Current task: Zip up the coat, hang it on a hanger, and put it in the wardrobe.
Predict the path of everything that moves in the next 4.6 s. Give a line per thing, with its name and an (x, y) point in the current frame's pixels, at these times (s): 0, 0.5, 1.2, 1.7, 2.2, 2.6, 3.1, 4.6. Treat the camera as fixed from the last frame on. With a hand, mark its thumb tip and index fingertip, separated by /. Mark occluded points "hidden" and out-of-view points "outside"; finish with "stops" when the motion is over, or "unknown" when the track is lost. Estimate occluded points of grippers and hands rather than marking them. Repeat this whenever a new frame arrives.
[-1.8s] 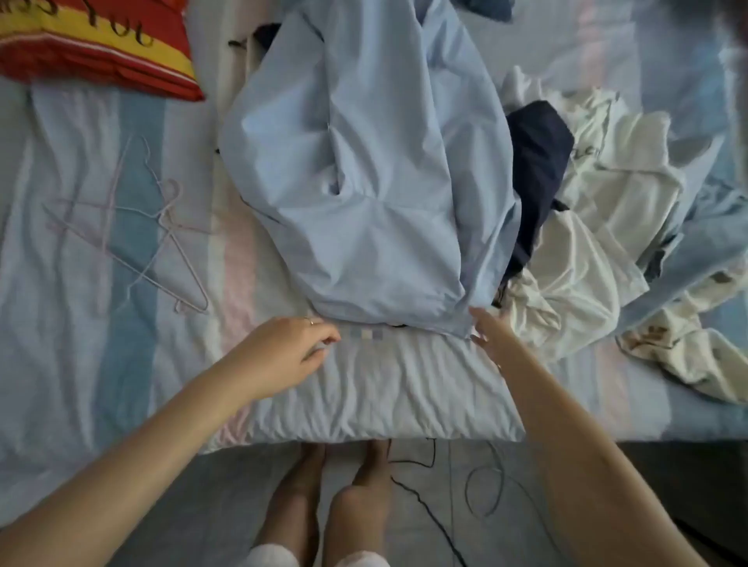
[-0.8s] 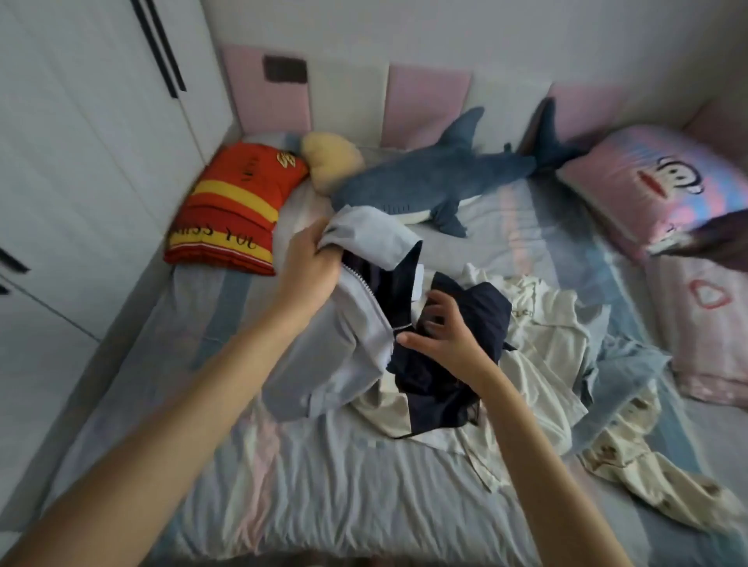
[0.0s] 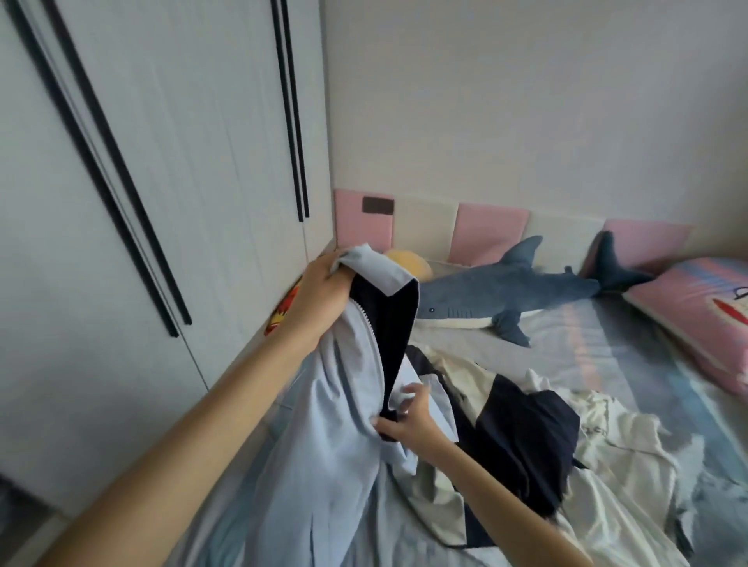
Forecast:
light blue zip jacket with navy lining: (339, 409) (322, 403) (374, 359) (414, 302) (421, 429) (420, 440) (393, 450) (401, 474)
left hand: (350, 260)/(366, 255) (230, 277)/(237, 288) (316, 238)/(334, 223) (337, 167)/(337, 164) (398, 471)/(395, 454) (391, 552)/(389, 523) (392, 534)/(393, 509) (398, 550)/(405, 536)
right hand: (372, 428)/(400, 398) (399, 373)/(402, 391) (436, 267)/(414, 263) (514, 146)/(530, 129) (500, 470)/(519, 451) (498, 532)/(521, 534) outside/(392, 546) outside/(415, 547)

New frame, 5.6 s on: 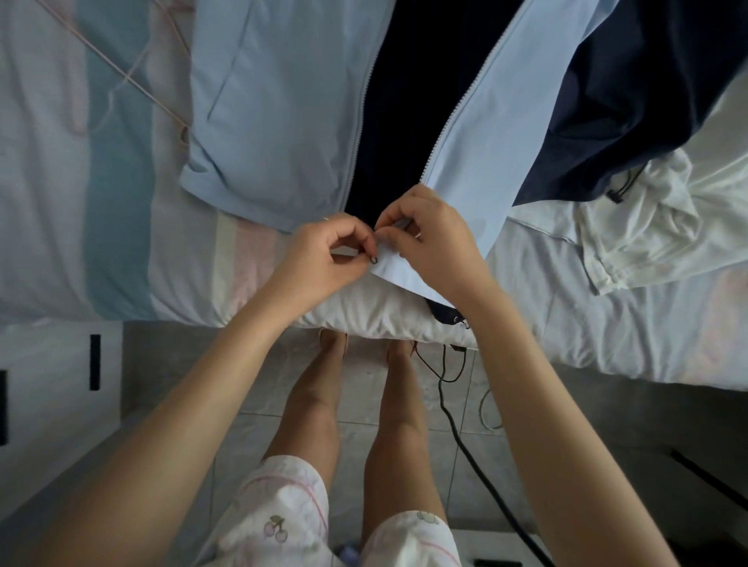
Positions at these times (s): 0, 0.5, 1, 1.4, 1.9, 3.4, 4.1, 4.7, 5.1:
light blue zip jacket with navy lining: (386, 117) (378, 100) (380, 105) (380, 110) (381, 118) (384, 116) (392, 122) stops
left hand: (371, 258)/(377, 253) (379, 260)/(366, 242) (368, 246)/(354, 252) (366, 239)/(358, 245) (373, 250)/(365, 259) (345, 204)/(339, 202) (380, 213)/(378, 214) (381, 222)/(379, 222) (374, 224)/(371, 228)
right hand: (383, 233)/(381, 233) (391, 231)/(387, 232) (388, 218)/(386, 218) (424, 197)/(429, 214) (362, 232)/(368, 251) (386, 239)/(383, 235) (387, 236)/(385, 236) (390, 235)/(392, 241) (395, 225)/(392, 239)

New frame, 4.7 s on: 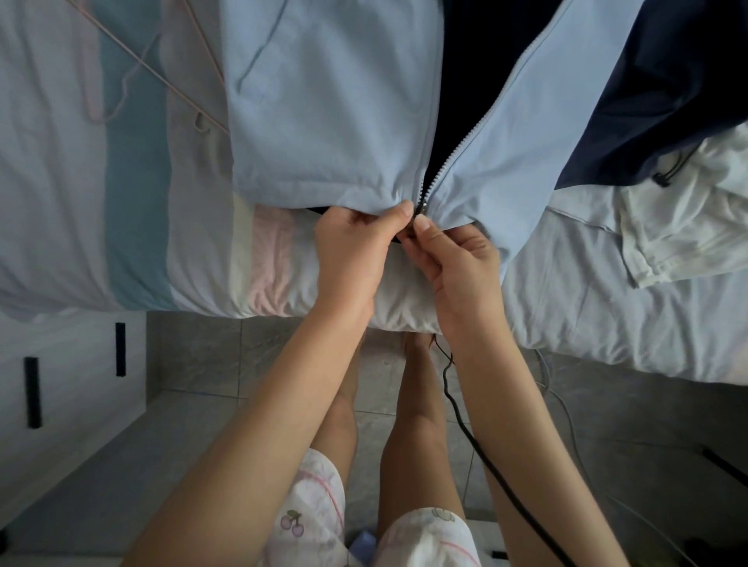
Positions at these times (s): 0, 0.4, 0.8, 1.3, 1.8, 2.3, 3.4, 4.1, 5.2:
light blue zip jacket with navy lining: (421, 105) (423, 104) (413, 103) (405, 110) (406, 116) (376, 106) (375, 123) (386, 121) (413, 133)
left hand: (406, 211)/(404, 212) (399, 214)/(394, 218) (386, 226)/(371, 225) (372, 230)/(348, 223) (340, 254)/(308, 242) (329, 254)/(310, 249) (343, 284)/(340, 279) (379, 267)/(347, 236) (385, 316)/(371, 320)
right hand: (415, 225)/(418, 232) (421, 214)/(418, 230) (377, 251)/(394, 213) (392, 217)/(395, 219) (408, 169)/(415, 170) (338, 235)/(348, 235) (366, 251)/(383, 255) (445, 135)/(457, 140) (418, 128)/(481, 69)

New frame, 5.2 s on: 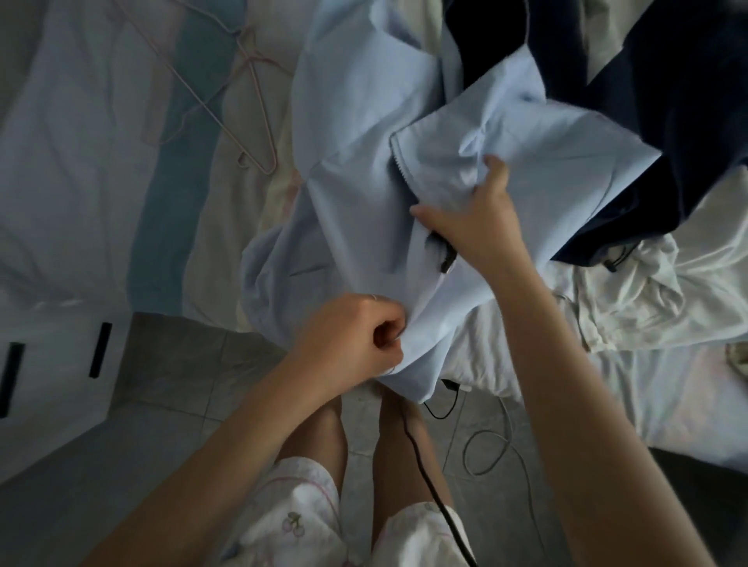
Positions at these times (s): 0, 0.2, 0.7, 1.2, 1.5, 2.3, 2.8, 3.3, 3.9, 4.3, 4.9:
light blue zip jacket with navy lining: (427, 205) (401, 195) (454, 253) hidden hidden hidden hidden hidden hidden hidden hidden
left hand: (388, 339)/(377, 339) (365, 363)/(355, 357) (508, 204)/(442, 164) unknown
right hand: (429, 200)/(479, 167) (449, 217)/(457, 214) unknown

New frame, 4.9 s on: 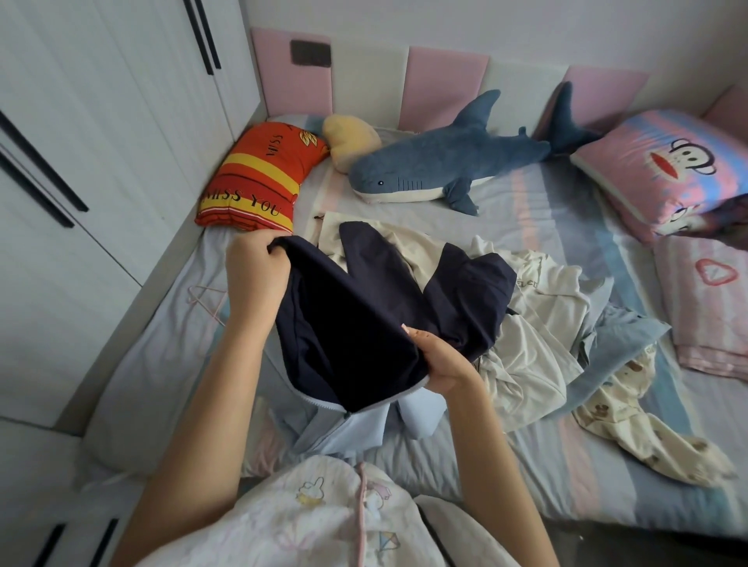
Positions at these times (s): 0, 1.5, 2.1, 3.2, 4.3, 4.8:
light blue zip jacket with navy lining: (351, 362) (363, 367) (382, 349) (329, 338) (356, 318) (365, 362)
left hand: (266, 248)/(284, 229) (327, 330)/(339, 305) (323, 284)/(339, 287) (150, 272)/(158, 253) (249, 176)/(246, 183) (331, 373)/(327, 352)
right hand: (399, 330)/(381, 328) (432, 288)/(403, 269) (424, 301)/(422, 276) (464, 217)/(460, 226) (481, 191)/(487, 196) (390, 380)/(387, 353)

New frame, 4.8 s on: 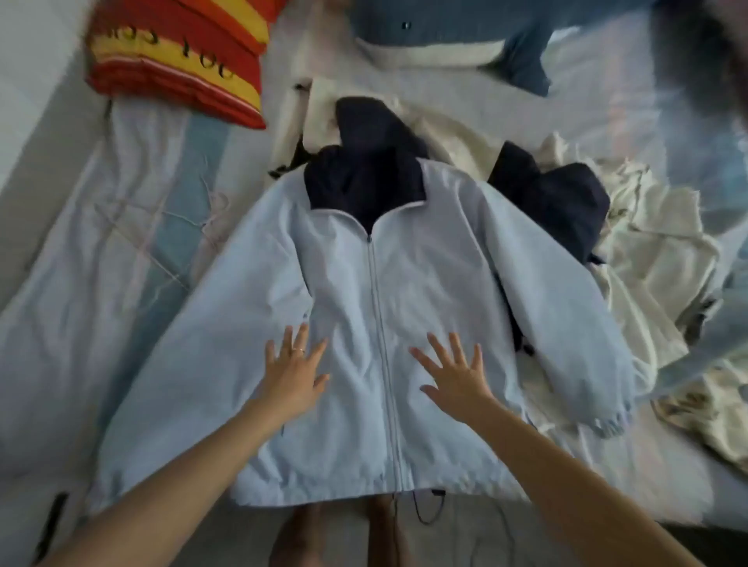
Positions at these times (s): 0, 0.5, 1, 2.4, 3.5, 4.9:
pink wire hanger: (158, 240) (158, 240) (158, 240) (148, 304) (330, 310) (419, 292)
pale pink wire hanger: (175, 222) (175, 222) (175, 222) (117, 263) (211, 225) (165, 249)
left hand: (329, 370)/(322, 333) (301, 384)/(294, 350) (223, 388)/(230, 369) (131, 308)/(146, 307) (261, 260)/(252, 231) (323, 199)/(311, 176)
right hand: (419, 382)/(416, 338) (421, 384)/(426, 348) (375, 411)/(372, 371) (290, 329)/(272, 309) (352, 273)/(338, 269) (451, 284)/(441, 274)

